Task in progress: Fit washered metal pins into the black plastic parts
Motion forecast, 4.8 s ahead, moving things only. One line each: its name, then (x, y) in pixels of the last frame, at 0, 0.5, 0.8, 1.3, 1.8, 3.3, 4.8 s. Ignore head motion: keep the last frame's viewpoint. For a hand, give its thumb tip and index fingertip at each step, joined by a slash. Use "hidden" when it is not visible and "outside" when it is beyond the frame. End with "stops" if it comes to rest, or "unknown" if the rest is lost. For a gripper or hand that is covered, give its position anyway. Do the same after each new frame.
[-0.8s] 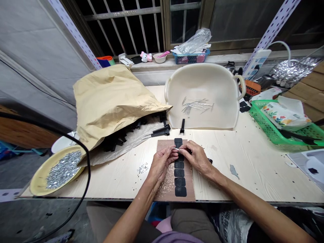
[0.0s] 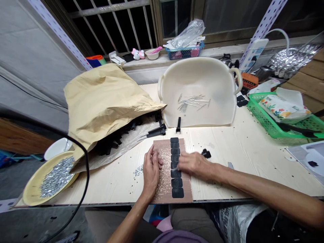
black plastic part with metal pin: (193, 159) (190, 141) (189, 151) (192, 143) (247, 165) (198, 146) (195, 160)
left hand: (157, 153)/(154, 145) (157, 153)/(155, 145) (157, 153)/(155, 145) (157, 153)/(155, 145) (157, 154)/(155, 145) (165, 171)/(164, 162) (166, 172)/(164, 163)
right hand: (180, 159)/(181, 164) (177, 149)/(178, 151) (176, 156)/(177, 161) (178, 143)/(178, 145) (230, 165)/(227, 166) (186, 144)/(188, 144) (183, 162)/(188, 161)

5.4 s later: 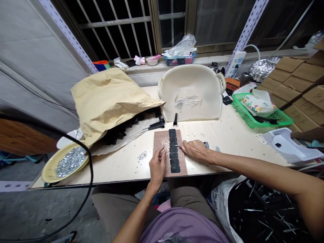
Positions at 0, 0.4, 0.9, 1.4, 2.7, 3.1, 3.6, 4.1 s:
black plastic part with metal pin: (193, 146) (192, 148) (190, 146) (187, 137) (190, 134) (188, 143) outside hidden
left hand: (166, 153)/(164, 147) (174, 152)/(176, 146) (173, 146)/(173, 148) (165, 141)/(165, 135) (164, 141)/(162, 134) (164, 140)/(163, 134) (169, 139)/(165, 130) (198, 162)/(197, 149)
right hand: (181, 147)/(186, 147) (181, 150)/(182, 149) (180, 148)/(185, 147) (180, 136)/(186, 137) (180, 141)/(187, 143) (179, 144)/(185, 145) outside (294, 212)/(309, 204)

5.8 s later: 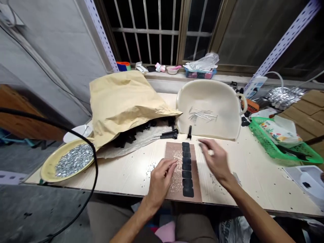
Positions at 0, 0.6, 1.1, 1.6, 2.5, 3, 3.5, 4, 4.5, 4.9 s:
black plastic part with metal pin: (170, 133) (166, 132) (179, 129) (240, 159) (179, 166) (181, 166) (184, 170) (189, 169) stops
left hand: (177, 167)/(181, 162) (149, 164)/(152, 161) (150, 163)/(152, 160) (154, 164)/(155, 161) (160, 158)/(160, 159) (163, 157)/(163, 160) (167, 160)/(165, 159) (171, 161)/(170, 166) (175, 162)/(172, 166) (175, 161)/(172, 167)
right hand: (201, 146)/(198, 139) (166, 134)/(162, 134) (173, 132)/(168, 129) (224, 156)/(224, 149) (173, 165)/(167, 160) (175, 165)/(169, 160) (178, 167)/(173, 162) (183, 169)/(178, 164) (184, 168)/(180, 167) (182, 168)/(181, 167)

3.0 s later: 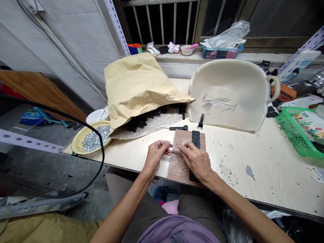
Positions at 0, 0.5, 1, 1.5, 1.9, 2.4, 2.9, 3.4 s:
black plastic part with metal pin: (188, 153) (192, 156) (198, 157) (202, 159) (200, 158) (206, 157) (204, 160) (206, 161)
left hand: (171, 142)/(171, 145) (175, 146)/(173, 145) (179, 147)/(177, 152) (182, 148)/(179, 152) (183, 148)/(179, 152) (185, 147)/(182, 152) (185, 149)/(181, 155) (186, 149)/(182, 155)
right hand: (182, 151)/(177, 146) (185, 153)/(180, 149) (191, 155)/(185, 151) (191, 155)/(188, 153) (189, 154)/(188, 154) (192, 152)/(191, 153) (190, 155)/(189, 154) (191, 155)/(189, 155)

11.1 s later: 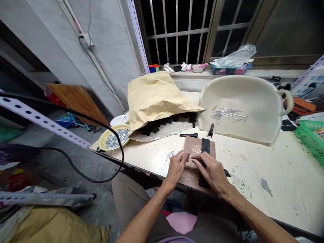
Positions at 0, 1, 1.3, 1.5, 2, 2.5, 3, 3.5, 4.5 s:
black plastic part with metal pin: (208, 166) (213, 162) (214, 161) (198, 143) (214, 157) (219, 158) (221, 160) (222, 161) (219, 164)
left hand: (188, 154)/(188, 163) (197, 149)/(195, 160) (193, 147)/(192, 157) (171, 131)/(172, 142) (195, 150)/(200, 158) (199, 144)/(203, 146) (204, 149)/(203, 153) (202, 149)/(198, 157) (200, 150)/(199, 158)
right hand: (196, 162)/(193, 160) (202, 160)/(199, 155) (202, 158)/(199, 156) (181, 141)/(182, 139) (207, 161)/(204, 158) (210, 154)/(207, 154) (212, 157)/(208, 157) (210, 158)/(206, 156) (207, 160)/(205, 157)

